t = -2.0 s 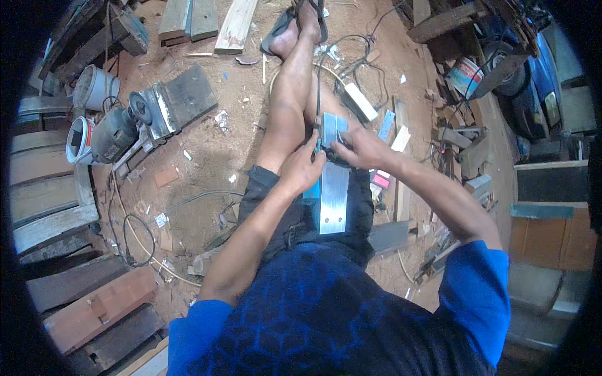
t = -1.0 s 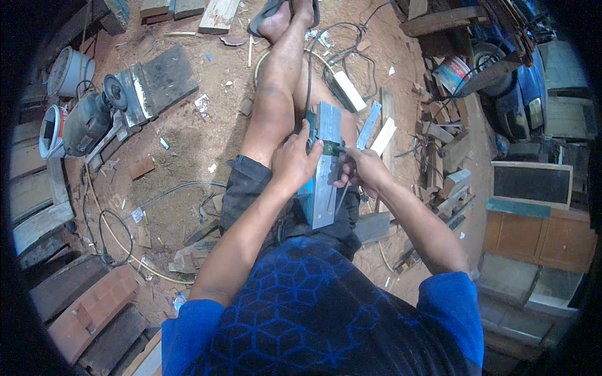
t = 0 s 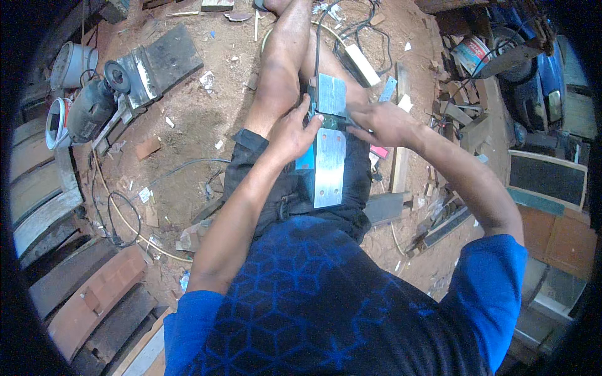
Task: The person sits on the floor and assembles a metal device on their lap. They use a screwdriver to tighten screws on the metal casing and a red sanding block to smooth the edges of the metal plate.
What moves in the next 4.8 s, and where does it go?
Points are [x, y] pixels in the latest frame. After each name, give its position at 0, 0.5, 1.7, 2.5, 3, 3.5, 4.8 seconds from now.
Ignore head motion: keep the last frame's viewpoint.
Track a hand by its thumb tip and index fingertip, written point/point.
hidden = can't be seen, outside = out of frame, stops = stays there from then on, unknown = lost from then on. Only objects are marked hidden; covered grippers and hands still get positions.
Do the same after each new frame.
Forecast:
teal electric planer with silver metal sole: [329, 141] [325, 141] [318, 141] [315, 139] [316, 140] [316, 140] [320, 142]
black T-handle socket screwdriver: [354, 122] [371, 111] [354, 122] [352, 119] stops
left hand: [318, 117]/[303, 96] [313, 116]/[298, 97] [304, 110]/[295, 97] [297, 110]/[295, 94] [301, 111]/[293, 97] [302, 112]/[293, 97] [310, 123]/[304, 117]
right hand: [353, 133]/[361, 124] [366, 114]/[364, 111] [347, 124]/[348, 125] [340, 119]/[342, 122] stops

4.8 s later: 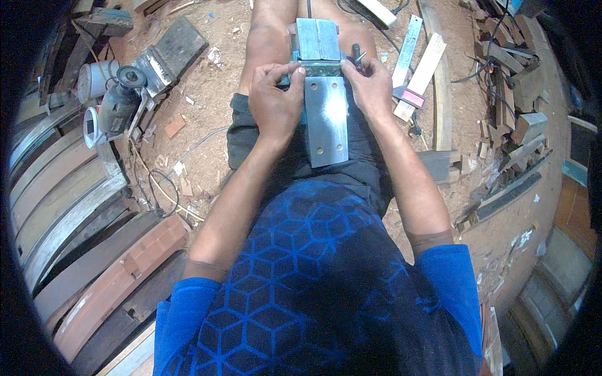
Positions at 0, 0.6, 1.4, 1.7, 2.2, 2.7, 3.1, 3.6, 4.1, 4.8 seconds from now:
black T-handle socket screwdriver: [358, 59] [357, 59] [358, 58] [358, 58] [360, 59] [361, 62] [330, 70] [329, 69] [323, 89] [361, 74]
left hand: [301, 71]/[295, 67] [301, 71]/[297, 66] [301, 63]/[292, 61] [303, 66]/[293, 62] [304, 66]/[288, 60] [307, 64]/[296, 60] stops
right hand: [343, 64]/[354, 70] [342, 64]/[354, 70] [343, 62]/[355, 69] [343, 63]/[354, 70] [343, 63]/[355, 68] [353, 66]/[356, 65] [331, 80]/[335, 68] [331, 80]/[341, 69] [316, 55]/[308, 79] [358, 81]/[364, 73]

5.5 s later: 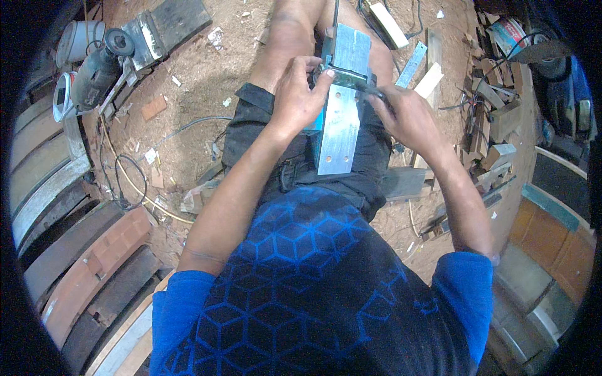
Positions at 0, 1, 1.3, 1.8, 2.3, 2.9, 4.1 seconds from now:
teal electric planer with silver metal sole: [342, 101] [338, 112] [337, 114] [336, 114] [337, 114] [343, 117] [348, 117]
black T-handle socket screwdriver: [376, 93] hidden hidden hidden hidden hidden [426, 126]
left hand: [329, 73]/[314, 62] [315, 78]/[314, 71] [317, 81]/[311, 74] [321, 82]/[312, 75] [318, 83]/[310, 75] [329, 85]/[317, 76] [333, 84]/[326, 66]
right hand: [374, 99]/[382, 99] [378, 89]/[374, 76] [375, 96]/[371, 80] [375, 94]/[372, 79] [371, 96]/[369, 83] [376, 144]/[377, 134] [417, 126]/[415, 117]

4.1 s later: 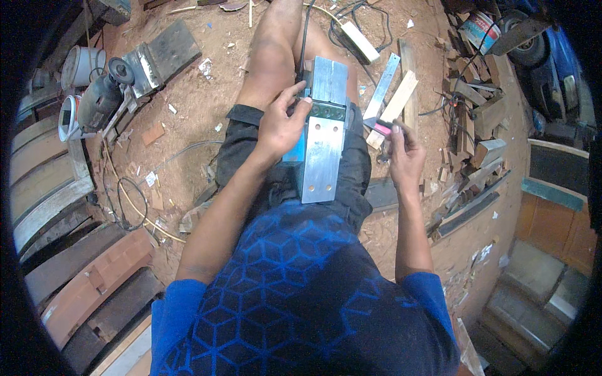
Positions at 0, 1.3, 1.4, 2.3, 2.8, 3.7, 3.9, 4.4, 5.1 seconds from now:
teal electric planer with silver metal sole: [325, 130] [323, 132] [325, 129] [323, 130] [322, 131] [319, 133] [315, 135] [310, 129] [295, 141]
black T-handle socket screwdriver: [401, 129] [331, 121] [357, 103] [370, 112] [343, 124] [319, 127] [320, 128] [388, 149] hidden
left hand: [308, 101]/[302, 86] [309, 100]/[304, 86] [309, 101]/[305, 87] [304, 101]/[301, 88] [305, 102]/[301, 87] [307, 102]/[303, 88] [306, 102]/[301, 88] [305, 84]/[300, 89] [332, 122]/[317, 123]
right hand: [391, 130]/[390, 123] [343, 134]/[330, 119] [359, 123]/[352, 102] [370, 123]/[369, 106] [343, 132]/[340, 114] [322, 138]/[316, 120] [318, 134]/[314, 117] [389, 152]/[384, 148] [379, 134]/[391, 140]

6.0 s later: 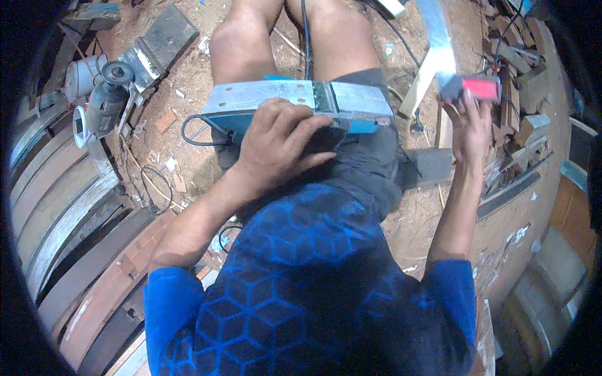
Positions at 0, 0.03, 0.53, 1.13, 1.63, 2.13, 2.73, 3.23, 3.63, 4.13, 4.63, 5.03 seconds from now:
teal electric planer with silver metal sole: [299, 102] [298, 102] [295, 108] [294, 109] [274, 110] [273, 111] [273, 107] [275, 108] [276, 108] [275, 115] stops
steel try square with red and black handle: [440, 42] [429, 36] [314, 66] [309, 67] [317, 66] [317, 67] [315, 66] [315, 69] [316, 69] [315, 81] stops
right hand: [466, 91]/[463, 85] [462, 86]/[458, 80] [389, 55]/[381, 45] [375, 58]/[371, 50] [384, 62]/[378, 49] [384, 61]/[378, 51] [383, 61]/[377, 50] [387, 66]/[378, 50] [386, 66]/[378, 51] [397, 79]/[391, 64] stops

